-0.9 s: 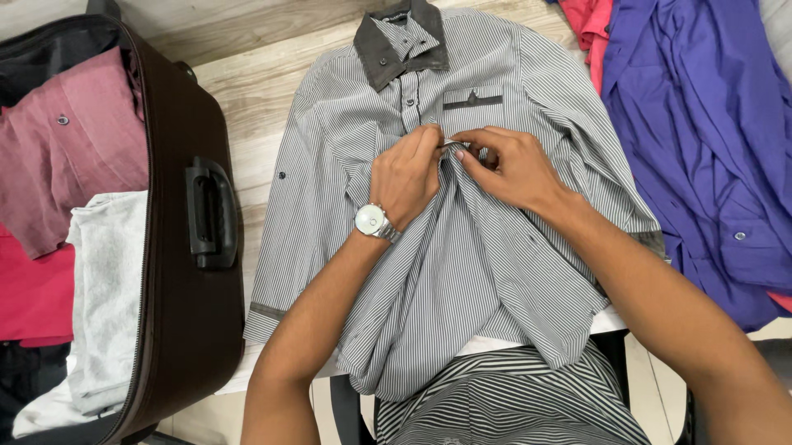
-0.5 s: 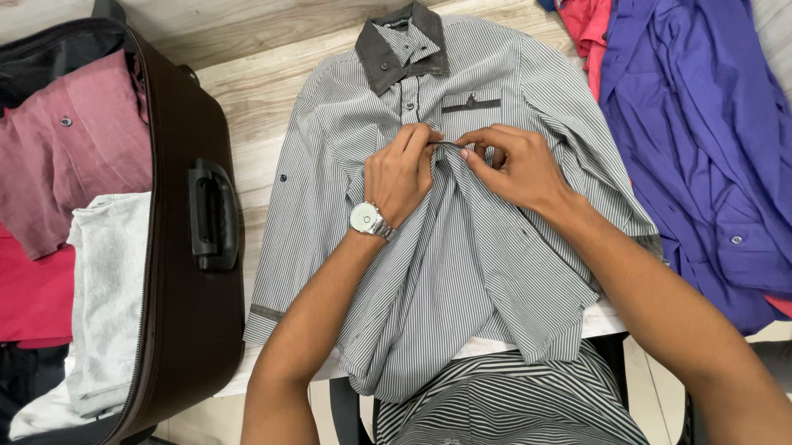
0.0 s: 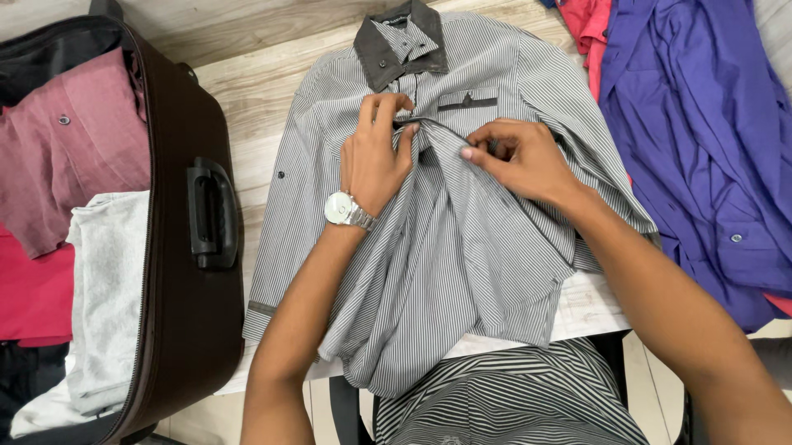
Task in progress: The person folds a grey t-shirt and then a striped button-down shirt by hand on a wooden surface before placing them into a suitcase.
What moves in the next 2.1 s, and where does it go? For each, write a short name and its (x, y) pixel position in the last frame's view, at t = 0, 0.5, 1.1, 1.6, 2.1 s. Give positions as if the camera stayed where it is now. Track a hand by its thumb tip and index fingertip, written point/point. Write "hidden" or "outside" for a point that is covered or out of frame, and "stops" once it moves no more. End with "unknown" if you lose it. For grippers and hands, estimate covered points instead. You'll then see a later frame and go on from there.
left hand: (411, 129)/(402, 109) (376, 163)/(377, 152) (435, 140)/(443, 128) (445, 150)/(449, 144) (449, 157)/(452, 153)
right hand: (466, 156)/(471, 148) (511, 101)/(504, 117) (487, 115)/(490, 107) (463, 153)/(460, 137) (468, 148)/(460, 137)

